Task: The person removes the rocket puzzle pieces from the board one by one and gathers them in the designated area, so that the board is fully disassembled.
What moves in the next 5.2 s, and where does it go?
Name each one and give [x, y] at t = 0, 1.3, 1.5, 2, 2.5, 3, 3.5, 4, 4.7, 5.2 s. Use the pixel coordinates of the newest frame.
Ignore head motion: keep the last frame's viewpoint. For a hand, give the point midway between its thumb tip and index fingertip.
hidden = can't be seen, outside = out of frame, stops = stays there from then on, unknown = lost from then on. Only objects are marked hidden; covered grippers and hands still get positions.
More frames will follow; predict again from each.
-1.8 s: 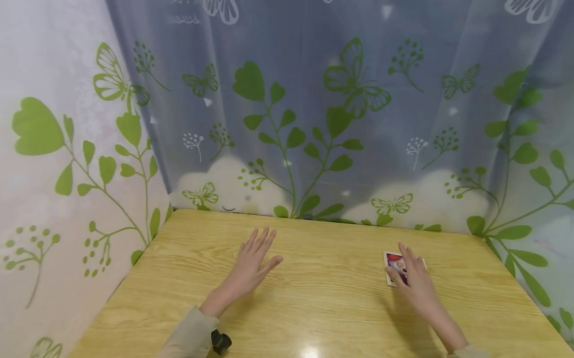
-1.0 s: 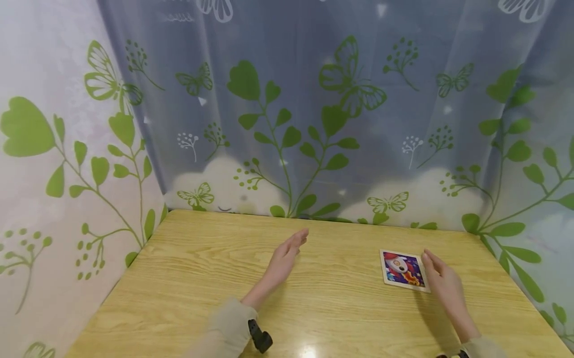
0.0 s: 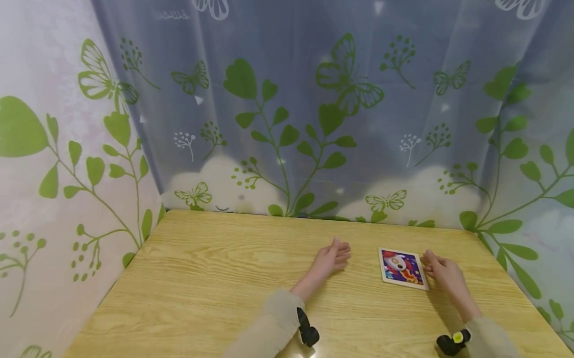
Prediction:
wooden rocket puzzle board: [403, 268] [392, 271] [388, 271] [384, 272] [377, 273] [372, 274] [368, 277] [361, 277] [353, 277] [348, 278]
left hand: [340, 238] [356, 252] [355, 252] [352, 252] [345, 252] [341, 254] [338, 255] [332, 256] [323, 257] [318, 257]
right hand: [420, 249] [409, 251] [406, 251] [401, 254] [394, 256] [390, 257] [386, 259] [381, 259] [373, 260] [368, 260]

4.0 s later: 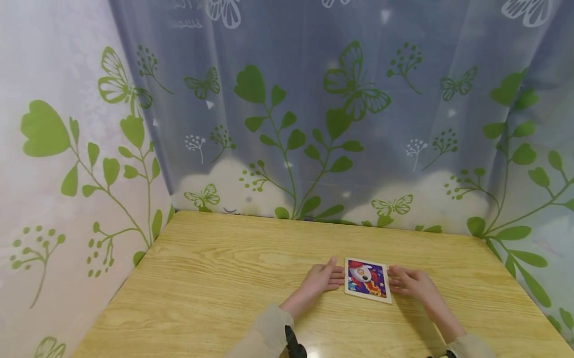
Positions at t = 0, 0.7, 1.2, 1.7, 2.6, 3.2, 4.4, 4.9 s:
wooden rocket puzzle board: [367, 280] [358, 280] [353, 281] [346, 281] [335, 283] [328, 284] [321, 287] [323, 288]
left hand: [337, 259] [328, 259] [323, 260] unknown
right hand: [386, 263] [378, 264] [374, 264] [367, 263] [357, 264] [352, 267] stops

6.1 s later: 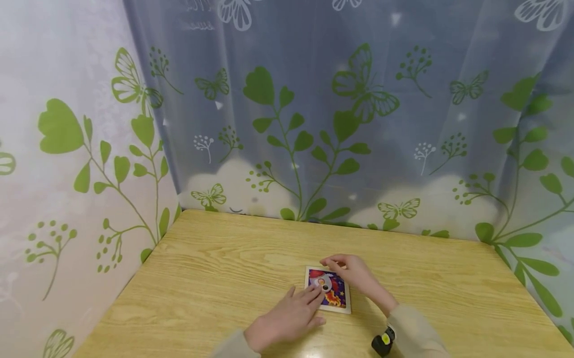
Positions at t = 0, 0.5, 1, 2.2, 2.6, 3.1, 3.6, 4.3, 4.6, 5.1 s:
red corner puzzle piece: [317, 274] [317, 274] [317, 274] [315, 273] [315, 273] [314, 273] [329, 266] [365, 259] [371, 257] [372, 263]
right hand: [322, 257] [313, 262] [310, 262] [316, 263] [317, 263] [313, 263] [329, 256] [364, 249] [369, 249] [370, 255]

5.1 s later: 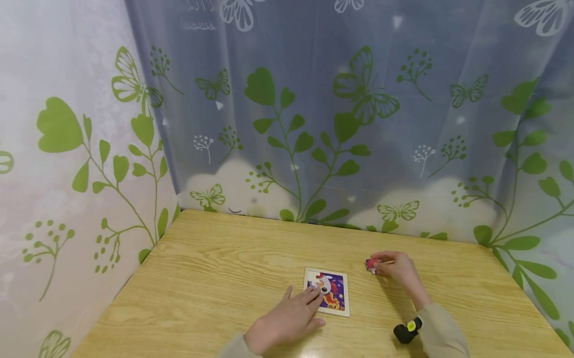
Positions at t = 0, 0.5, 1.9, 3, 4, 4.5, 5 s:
red, white and purple puzzle piece: [327, 278] [327, 278] [327, 278] [327, 277] [326, 274] [326, 271] [343, 260]
right hand: [369, 257] [370, 261] [328, 264] [318, 274] [322, 268] [324, 264] [343, 252]

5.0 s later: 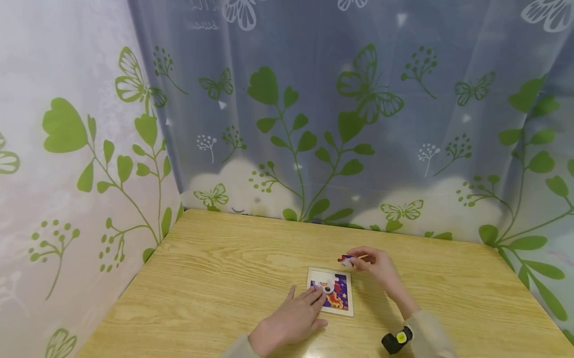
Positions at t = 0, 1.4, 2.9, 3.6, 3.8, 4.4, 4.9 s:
red, white and purple puzzle piece: [346, 260] [396, 260] [407, 271] stops
right hand: [347, 251] [393, 253] [405, 254] [381, 247] [372, 248] [348, 261] [336, 278]

